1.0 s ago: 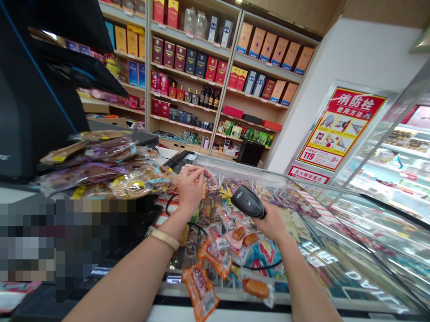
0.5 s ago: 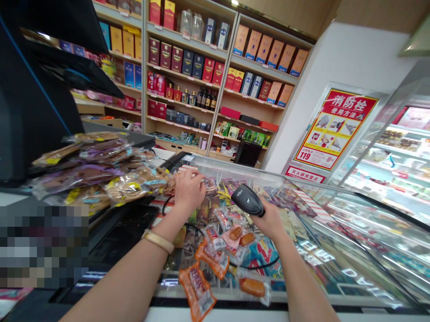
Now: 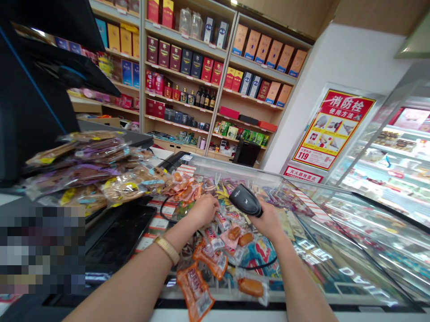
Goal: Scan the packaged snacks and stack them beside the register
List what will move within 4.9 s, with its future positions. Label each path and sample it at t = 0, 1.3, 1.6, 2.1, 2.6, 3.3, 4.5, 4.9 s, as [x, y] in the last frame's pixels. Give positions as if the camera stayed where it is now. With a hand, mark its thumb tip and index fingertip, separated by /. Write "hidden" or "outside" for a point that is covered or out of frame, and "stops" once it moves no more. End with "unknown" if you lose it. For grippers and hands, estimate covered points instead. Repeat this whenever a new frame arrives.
black handheld barcode scanner: [245, 201] [244, 202] [249, 198] [249, 198] [248, 200] [244, 202] [247, 199] [237, 207]
clear snack packet with red label: [213, 238] [213, 238] [213, 238] [213, 238] [213, 238] [213, 238] [215, 200] [215, 192]
clear snack packet with red label: [235, 218] [235, 218] [235, 218] [232, 215] [217, 187] [212, 183] hidden hidden
clear snack packet with red label: [221, 218] [183, 172] hidden hidden hidden hidden hidden hidden
left hand: [216, 207]/[218, 211] [177, 173]/[179, 167] [198, 181]/[200, 170] [229, 220]/[230, 215] [214, 191]/[215, 182] [208, 187]/[211, 176] [209, 192]/[211, 196] [207, 183]/[209, 185]
right hand: [249, 212]/[248, 211] [248, 213]/[245, 211] [252, 211]/[250, 207] [251, 210]/[250, 208] [250, 211]/[248, 209] [248, 213]/[246, 211] [250, 213]/[248, 208] [242, 218]/[240, 215]

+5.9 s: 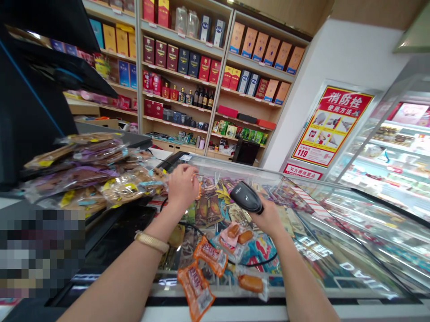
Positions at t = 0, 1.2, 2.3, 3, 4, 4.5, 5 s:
pink-wrapped sausage snack: [233, 231] [204, 182] hidden hidden hidden hidden hidden
clear-wrapped sausage snack: [245, 236] [245, 236] [245, 236] [243, 230] [217, 188] [208, 178] [189, 181]
left hand: [196, 180]/[201, 176] [216, 181]/[210, 186] [188, 178]/[185, 169] [242, 232]/[242, 235] [222, 196]/[221, 187] [207, 182]/[205, 172] [190, 176]/[192, 169]

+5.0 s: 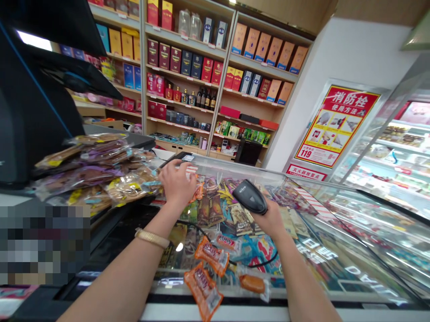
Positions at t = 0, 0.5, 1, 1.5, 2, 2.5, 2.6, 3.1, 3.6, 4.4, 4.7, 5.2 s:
black handheld barcode scanner: [250, 197] [251, 196] [246, 199] [245, 201] [247, 199] [248, 198] [248, 198] [251, 196] [241, 204] [245, 199] [251, 195] [255, 192]
orange snack packet: [212, 255] [212, 255] [212, 255] [212, 255] [212, 255] [212, 255] [211, 256] [226, 222] [214, 192] [203, 187] hidden hidden
clear-wrapped sausage snack: [190, 181] [170, 184] stops
clear snack packet with red label: [228, 242] [230, 242] [214, 183] [217, 185] [200, 184] [181, 182] [181, 182] [181, 182] [181, 182] [181, 182] hidden hidden
left hand: [192, 176]/[194, 169] [223, 250]/[225, 238] [214, 186]/[212, 179] [215, 188]/[214, 180] [179, 171]/[183, 164] [220, 212]/[220, 208] [218, 260]/[218, 246] [228, 229]/[228, 223] [216, 200]/[217, 193] [200, 197]/[207, 199] [220, 203]/[220, 203] [248, 297]/[266, 278]
right hand: [252, 209]/[250, 206] [252, 207]/[253, 208] [250, 211]/[247, 207] [248, 212]/[245, 208] [250, 210]/[246, 205] [252, 210]/[248, 205] [252, 210]/[248, 205] [253, 209]/[251, 207] [247, 215]/[242, 210] [250, 211]/[248, 210] [253, 206]/[251, 203] [256, 204]/[256, 201]

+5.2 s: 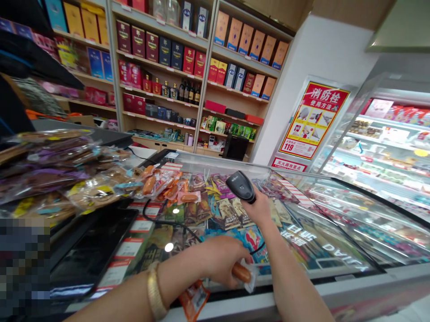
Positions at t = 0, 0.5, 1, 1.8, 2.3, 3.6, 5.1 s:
black handheld barcode scanner: [241, 187] [242, 187] [237, 190] [230, 196] [235, 191] [221, 202] [229, 196]
orange snack packet: [194, 299] [194, 299] [194, 299] [194, 299] [194, 299] [188, 189] [187, 194]
clear-wrapped sausage snack: [242, 273] [196, 182] [192, 182] [195, 188] hidden hidden hidden
left hand: [235, 290]/[252, 268] [205, 182]/[203, 178] [194, 186]/[193, 172] [194, 190]/[200, 186] [210, 204]/[212, 204] [186, 190]/[186, 182] [186, 192]/[190, 181]
right hand: [242, 198]/[242, 196] [244, 198]/[244, 195] [240, 202]/[238, 199] [234, 208]/[230, 202] [237, 204]/[234, 200] [228, 213]/[223, 205] [232, 206]/[230, 201]

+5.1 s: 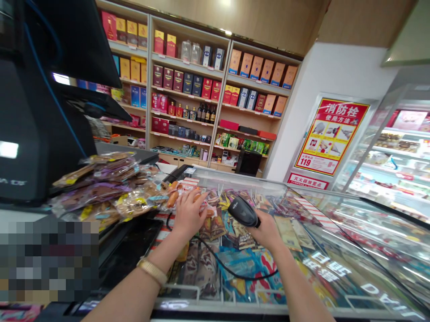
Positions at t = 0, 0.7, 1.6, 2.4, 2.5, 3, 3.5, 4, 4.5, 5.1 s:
black handheld barcode scanner: [244, 212] [253, 205] [249, 209] [238, 218] [238, 217] [248, 210] [241, 208] [231, 214] [230, 217] [233, 217]
left hand: [204, 206]/[208, 196] [202, 208]/[208, 202] [197, 198]/[203, 194] [211, 202]/[206, 198] [211, 202]/[207, 198] [220, 226]/[224, 224] [203, 208]/[203, 198] [197, 212]/[203, 208] [202, 215]/[205, 209] [199, 202]/[198, 200]
right hand: [248, 222]/[245, 217] [255, 216]/[254, 211] [251, 220]/[249, 213] [243, 227]/[239, 222] [244, 227]/[239, 221] [251, 221]/[248, 217] [247, 220]/[244, 212] [237, 226]/[236, 214] [236, 230]/[234, 217] [238, 230]/[237, 218]

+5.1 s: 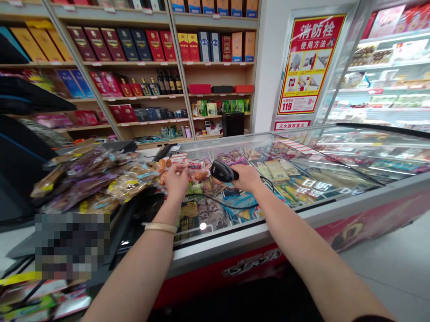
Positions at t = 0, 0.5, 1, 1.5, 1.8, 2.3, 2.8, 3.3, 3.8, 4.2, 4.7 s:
black handheld barcode scanner: [224, 172] [222, 171] [229, 162] [228, 164] [227, 164] [222, 171] [218, 175] [231, 162] [230, 163] [229, 164] [222, 172]
clear-wrapped sausage snack: hidden hidden hidden [200, 174] [199, 170] [196, 170] [194, 169] [217, 178] [222, 184] stops
clear snack packet with red label: [191, 165] [194, 165] [206, 175] hidden hidden hidden hidden hidden hidden hidden hidden
clear snack packet with red label: hidden hidden hidden hidden hidden hidden hidden hidden hidden [171, 163] [190, 167]
left hand: [188, 169]/[186, 168] [191, 168]/[185, 168] [214, 182]/[217, 176] [201, 182]/[201, 177] [197, 175]/[199, 171] [186, 164]/[188, 174] [186, 165]/[187, 173] [215, 183]/[219, 177] [176, 173]/[174, 168] [171, 165]/[166, 158] [184, 166]/[186, 160]
right hand: [230, 180]/[227, 171] [229, 180]/[226, 171] [235, 172]/[233, 162] [233, 174]/[231, 164] [232, 174]/[230, 164] [227, 180]/[225, 170] [226, 184]/[221, 175] [235, 173]/[233, 164] [234, 173]/[233, 164] [234, 173]/[233, 165] [229, 179]/[226, 172]

